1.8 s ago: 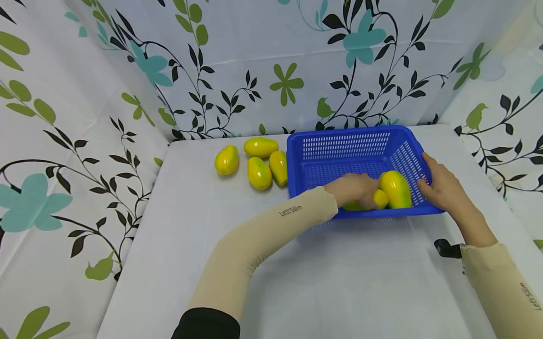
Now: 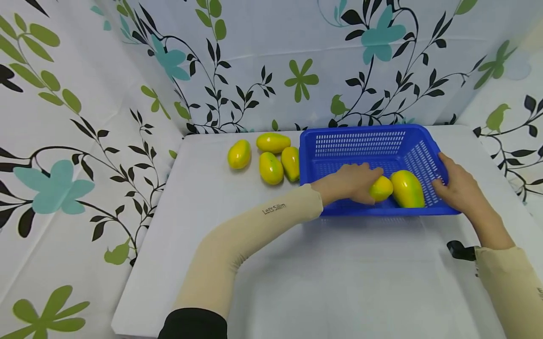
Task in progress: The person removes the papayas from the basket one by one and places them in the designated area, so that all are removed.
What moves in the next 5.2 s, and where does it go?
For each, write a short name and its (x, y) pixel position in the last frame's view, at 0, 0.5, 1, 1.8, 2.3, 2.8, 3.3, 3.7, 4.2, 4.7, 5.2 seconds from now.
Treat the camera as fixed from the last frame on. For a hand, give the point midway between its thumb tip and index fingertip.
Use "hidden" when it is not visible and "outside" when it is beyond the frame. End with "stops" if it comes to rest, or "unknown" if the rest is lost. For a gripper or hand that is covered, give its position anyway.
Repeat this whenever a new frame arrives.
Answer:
yellow papaya: (378, 188) (359, 172) (331, 152) (271, 144) (249, 155) (248, 164) (249, 168) (249, 166) (241, 170) stops
left hand: (373, 189) (354, 171) (327, 152) (264, 144) (247, 155) (244, 164) (245, 168) (251, 160) (281, 146) (313, 143) (343, 141)

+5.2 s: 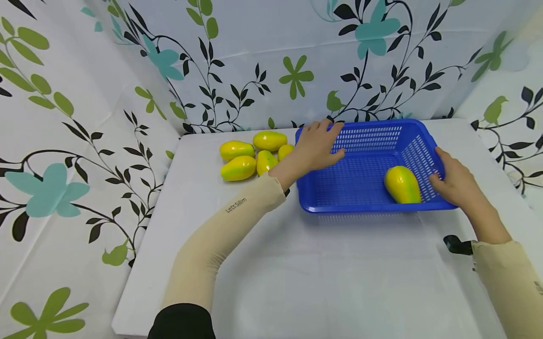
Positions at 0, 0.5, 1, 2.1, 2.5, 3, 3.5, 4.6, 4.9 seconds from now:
yellow-green papaya: (402, 185) (402, 185) (402, 185) (408, 189) (409, 190) (409, 191) (408, 193) (376, 168) (362, 164)
left hand: (338, 137) (369, 142) (386, 152) (408, 183) (408, 186) (407, 185) (406, 188) (368, 168) (356, 164)

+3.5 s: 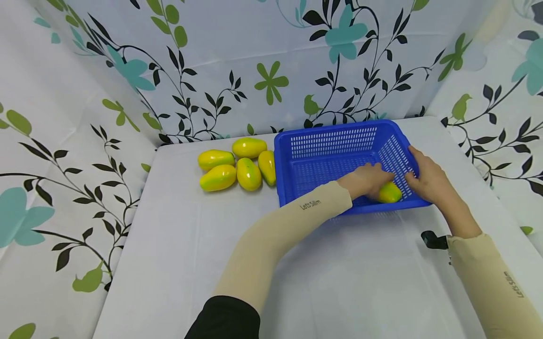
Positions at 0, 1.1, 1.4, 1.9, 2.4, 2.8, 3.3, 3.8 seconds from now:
yellow-green papaya: (387, 192) (354, 171) (340, 167) (323, 161) (286, 156) (252, 162) (252, 181) (260, 195)
left hand: (384, 187) (346, 171) (334, 167) (316, 161) (279, 156) (245, 162) (247, 181) (254, 195)

